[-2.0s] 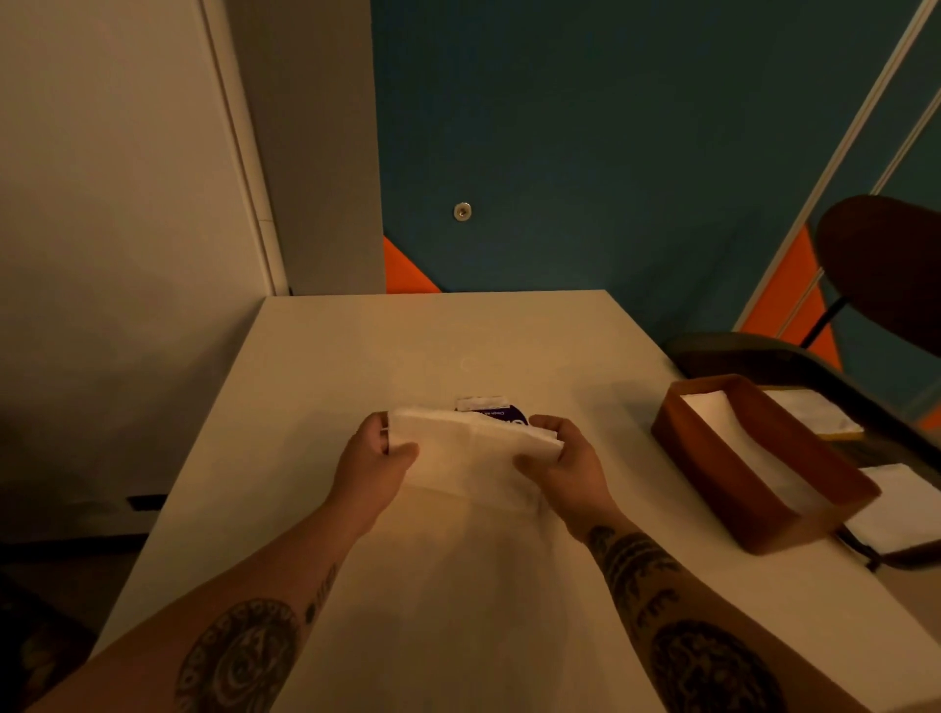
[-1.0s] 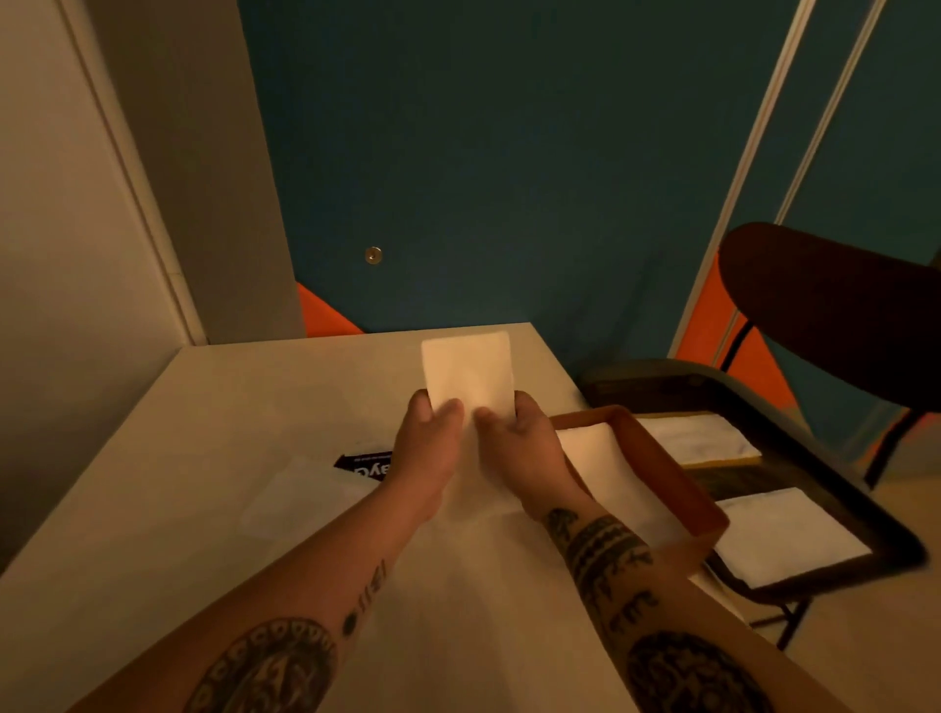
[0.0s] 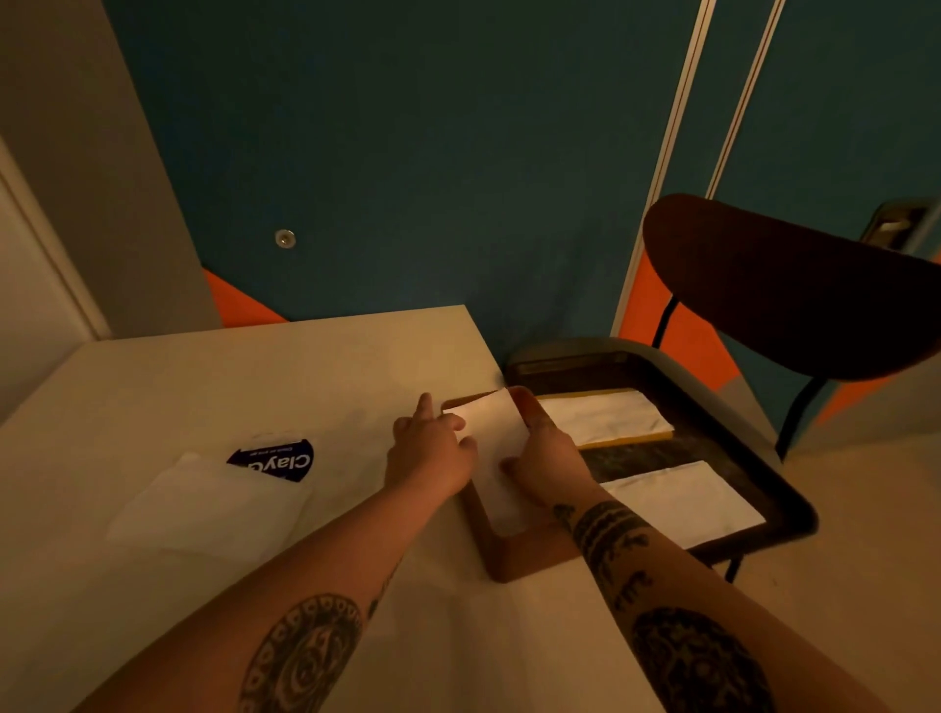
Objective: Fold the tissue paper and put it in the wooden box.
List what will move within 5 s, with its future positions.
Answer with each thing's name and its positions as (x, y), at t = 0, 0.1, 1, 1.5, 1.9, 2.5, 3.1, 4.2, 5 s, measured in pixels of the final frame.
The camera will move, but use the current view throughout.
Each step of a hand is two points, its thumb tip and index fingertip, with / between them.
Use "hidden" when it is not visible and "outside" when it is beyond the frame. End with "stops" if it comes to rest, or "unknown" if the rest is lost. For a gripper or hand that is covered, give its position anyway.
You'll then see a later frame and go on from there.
white tissue paper: (210, 509) (210, 509) (227, 507) (211, 500) (194, 463) (244, 491) (260, 478) (255, 452) (347, 413)
left hand: (467, 431)/(461, 414) (470, 429)/(462, 413) (172, 475)/(145, 473) (178, 496)/(156, 472) (159, 470)/(151, 444) (216, 504)/(192, 450) (210, 501)/(198, 463) (231, 461)/(238, 453) (329, 406)/(331, 401)
right hand: (507, 453)/(523, 395) (494, 470)/(519, 404) (289, 486)/(328, 477) (261, 490)/(273, 484) (261, 459)/(281, 414) (287, 490)/(314, 433) (309, 480)/(319, 445) (261, 475)/(269, 453) (369, 394)/(390, 391)

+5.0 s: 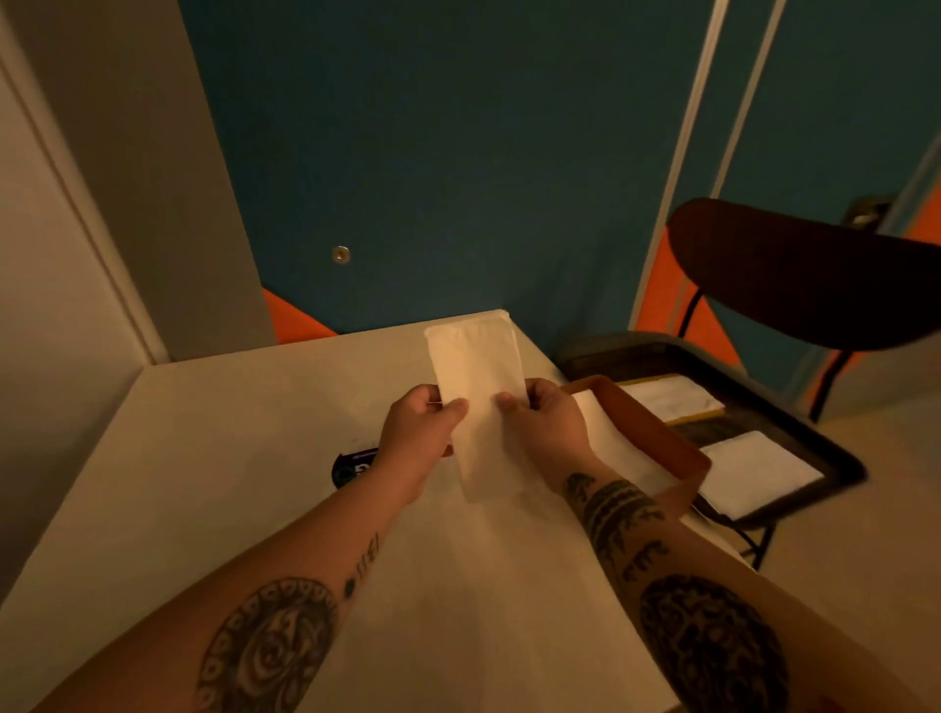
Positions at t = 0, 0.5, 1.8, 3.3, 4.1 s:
white tissue paper: (482, 404) (602, 416) (615, 454) stops
white tissue paper: (753, 473) (753, 473) (753, 473) (654, 335) (380, 433)
left hand: (462, 399)/(460, 396) (584, 415)/(555, 393) (691, 387)/(677, 378) (659, 328)/(628, 309) (374, 442)/(358, 419)
right hand: (501, 385)/(510, 383) (621, 394)/(623, 384) (726, 385)/(724, 375) (652, 313)/(658, 289) (386, 442)/(396, 417)

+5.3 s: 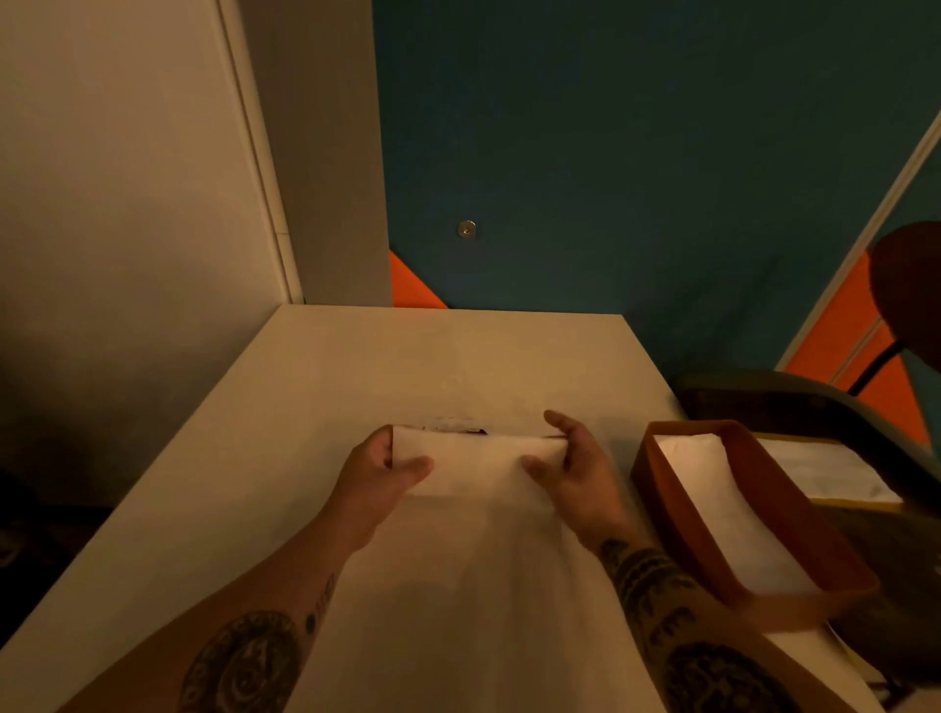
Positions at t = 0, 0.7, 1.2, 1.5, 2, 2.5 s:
white tissue paper: (478, 465) (521, 432) (700, 433) (748, 481) (736, 507) (716, 503)
left hand: (428, 464)/(424, 437) (501, 392)/(506, 365) (653, 343)/(645, 328) (712, 399)/(704, 385) (697, 437)/(696, 412) (667, 418)/(663, 399)
right hand: (524, 455)/(543, 411) (530, 414)/(527, 412) (699, 426)/(707, 415) (753, 479)/(758, 470) (745, 501)/(750, 459) (719, 520)/(754, 463)

